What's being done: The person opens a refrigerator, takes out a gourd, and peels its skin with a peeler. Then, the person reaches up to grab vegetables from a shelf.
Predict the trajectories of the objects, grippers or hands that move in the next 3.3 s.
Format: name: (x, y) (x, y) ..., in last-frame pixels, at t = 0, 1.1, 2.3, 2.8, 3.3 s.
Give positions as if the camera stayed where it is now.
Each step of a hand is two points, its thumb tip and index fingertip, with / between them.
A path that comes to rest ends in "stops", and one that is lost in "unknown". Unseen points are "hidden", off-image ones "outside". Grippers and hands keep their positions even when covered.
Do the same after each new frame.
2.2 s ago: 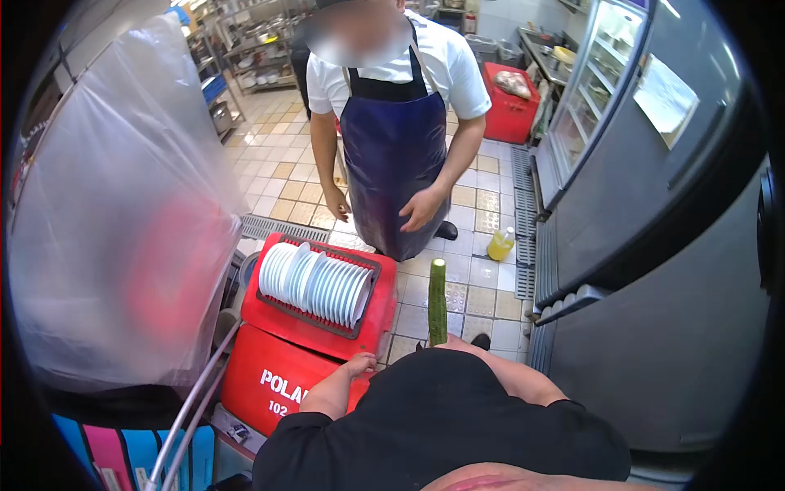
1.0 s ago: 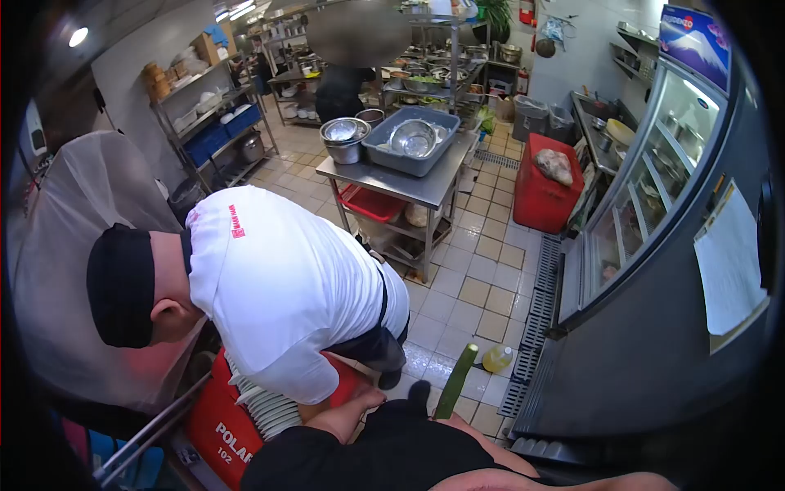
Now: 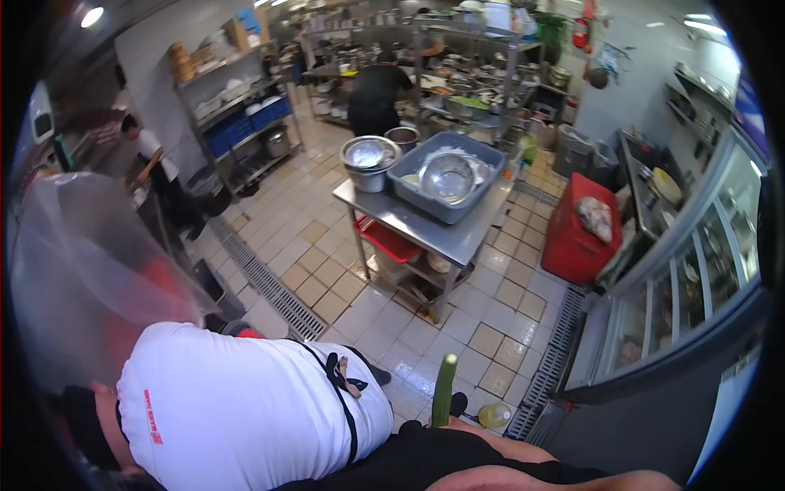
long green ridged gourd: (443, 395) (479, 324) hidden hidden (552, 243)
left hand: (384, 410)/(382, 413) (413, 398)/(407, 397) (441, 313)/(433, 319) (474, 311)/(465, 317) (489, 300)/(481, 311)
right hand: (429, 425)/(431, 421) (471, 360)/(473, 359) unknown

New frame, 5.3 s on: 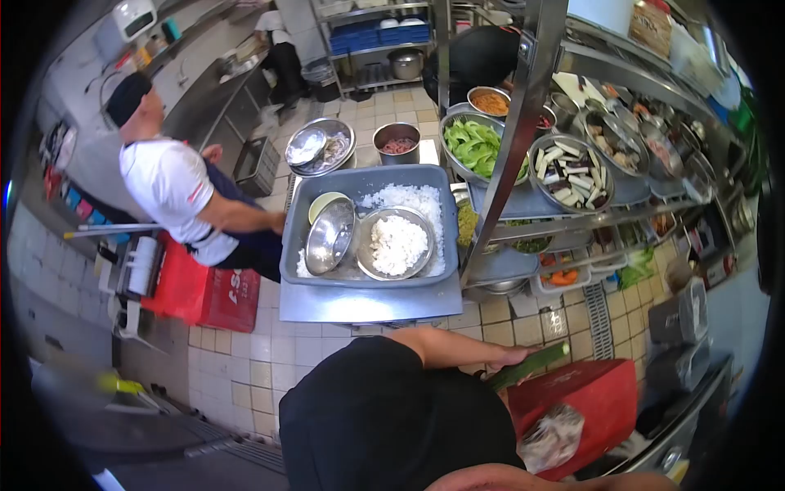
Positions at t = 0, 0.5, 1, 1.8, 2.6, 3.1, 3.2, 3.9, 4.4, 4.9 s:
long green ridged gourd: hidden hidden (593, 329) (658, 315) (685, 301) (701, 304) (708, 311) (731, 357) (733, 360) (733, 364)
left hand: (541, 345)/(534, 370) (604, 304)/(597, 333) (661, 308)/(651, 311) (645, 326)/(637, 325) (673, 322)/(672, 322) (689, 315)/(687, 317) (696, 318)/(694, 320) (731, 358)/(728, 361) (736, 360)/(732, 364) (736, 363)/(731, 368)

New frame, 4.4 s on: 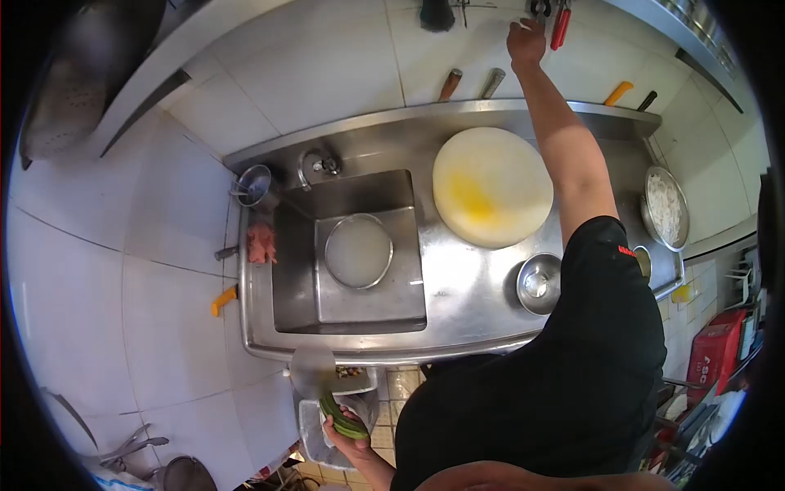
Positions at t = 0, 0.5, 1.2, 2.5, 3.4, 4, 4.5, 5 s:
long green ridged gourd: (337, 415) (338, 410) (341, 434) outside (286, 460) (281, 480) (286, 490) (277, 485)
small metal peeler: (465, 11) hidden hidden (326, 483) (300, 475) (295, 488) (276, 487) outside
left hand: (327, 413)/(333, 403) (331, 410)/(337, 397) (339, 443)/(344, 426) outside/(323, 485) (280, 467)/(284, 455) (275, 485)/(282, 475) outside/(286, 485) (272, 488)/(278, 483)
right hand: (513, 21)/(521, 18) (455, 3)/outside (330, 328)/(325, 323) (319, 482)/(323, 481) (296, 478)/(301, 471) outside/(298, 486) (272, 490)/(279, 484) outside

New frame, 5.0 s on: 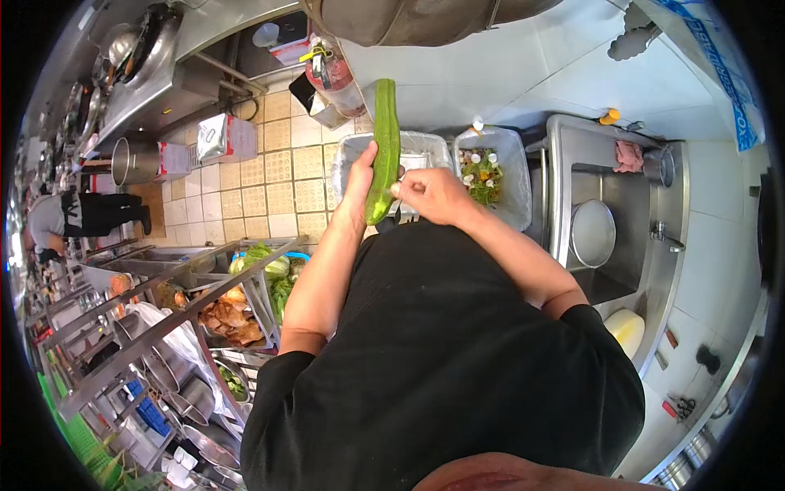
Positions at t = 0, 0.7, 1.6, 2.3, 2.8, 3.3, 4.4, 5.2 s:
long green ridged gourd: (386, 151) (379, 159) (358, 176) (351, 204) (349, 178) (354, 166) (342, 199) (338, 173)
small metal peeler: (399, 188) (394, 169) (365, 198) (415, 116) (383, 164) (372, 179) (393, 117) (394, 147)
left hand: (372, 139)/(395, 156) (362, 146)/(386, 148) (344, 143)/(369, 157) (344, 172)/(366, 190) (341, 150)/(362, 161) (349, 137)/(367, 144) (340, 165)/(361, 178) (326, 139)/(352, 148)
right hand: (398, 188)/(409, 193) (407, 177)/(387, 165) (365, 195)/(378, 200) (416, 114)/(422, 123) (388, 160)/(382, 153) (366, 187)/(363, 175) (394, 115)/(406, 130) (396, 147)/(402, 153)

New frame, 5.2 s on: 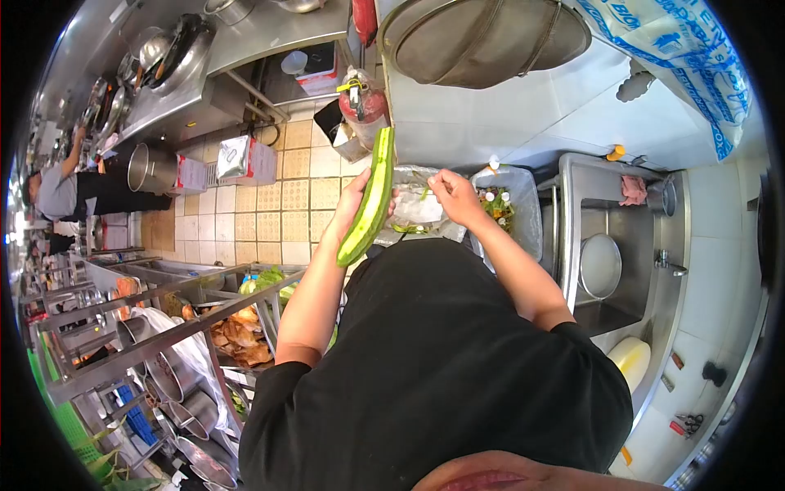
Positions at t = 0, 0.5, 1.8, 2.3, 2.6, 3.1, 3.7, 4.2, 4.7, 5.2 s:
long green ridged gourd: (375, 199) (385, 184) (395, 182) (396, 191) (389, 186) (394, 197) (386, 201) (391, 202) (381, 231) (378, 223)
small metal peeler: (427, 179) (399, 230) (402, 220) (414, 200) (420, 189) (413, 191) (400, 200) (405, 196) (441, 140) (412, 179)
left hand: (367, 166)/(390, 176) (364, 162)/(391, 167) (381, 154)/(404, 165) (386, 160)/(409, 171) (379, 156)/(401, 166) (385, 166)/(407, 182) (381, 168)/(400, 180) (387, 166)/(406, 178) (380, 201)/(394, 187) (376, 189)/(396, 196)
right hand: (430, 179)/(433, 185) (398, 229)/(410, 224) (405, 214)/(420, 216) (433, 158)/(433, 162) (425, 188)/(419, 179) (415, 193)/(423, 199) (412, 205)/(400, 191) (409, 192)/(417, 195) (445, 137)/(452, 145) (420, 175)/(427, 179)

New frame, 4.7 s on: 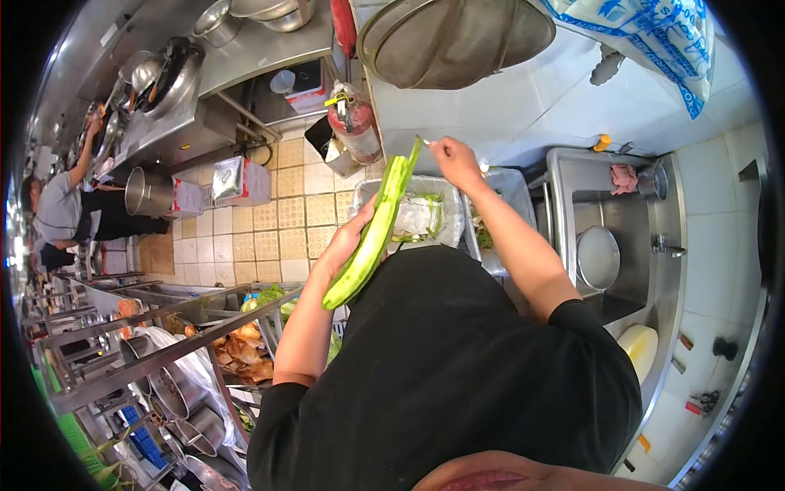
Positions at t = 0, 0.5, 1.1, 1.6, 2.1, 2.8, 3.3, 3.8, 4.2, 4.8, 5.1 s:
long green ridged gourd: (374, 234) (371, 227) (368, 230) (371, 205) (388, 190) (393, 189) (386, 197) (395, 199) (392, 193) stops
small metal peeler: (427, 144) (401, 182) (434, 171) (426, 179) (417, 176) (421, 173) (410, 220) (409, 221) (406, 232) (405, 232) (410, 206)
left hand: (371, 205)/(384, 191) (367, 194)/(386, 201) (359, 196)/(384, 203) (357, 172)/(382, 172) (371, 155)/(400, 159) (375, 154)/(404, 161) (368, 163)/(393, 166) (380, 170)/(403, 181) (371, 164)/(396, 170) stops
right hand: (431, 141)/(438, 148) (407, 177)/(415, 181) (430, 166)/(445, 170) (432, 183)/(438, 176) (429, 181)/(434, 172) (430, 178)/(433, 173) (415, 214)/(420, 217) (413, 216)/(424, 216) (405, 231)/(427, 236) (407, 228)/(422, 229) (412, 202)/(426, 209)

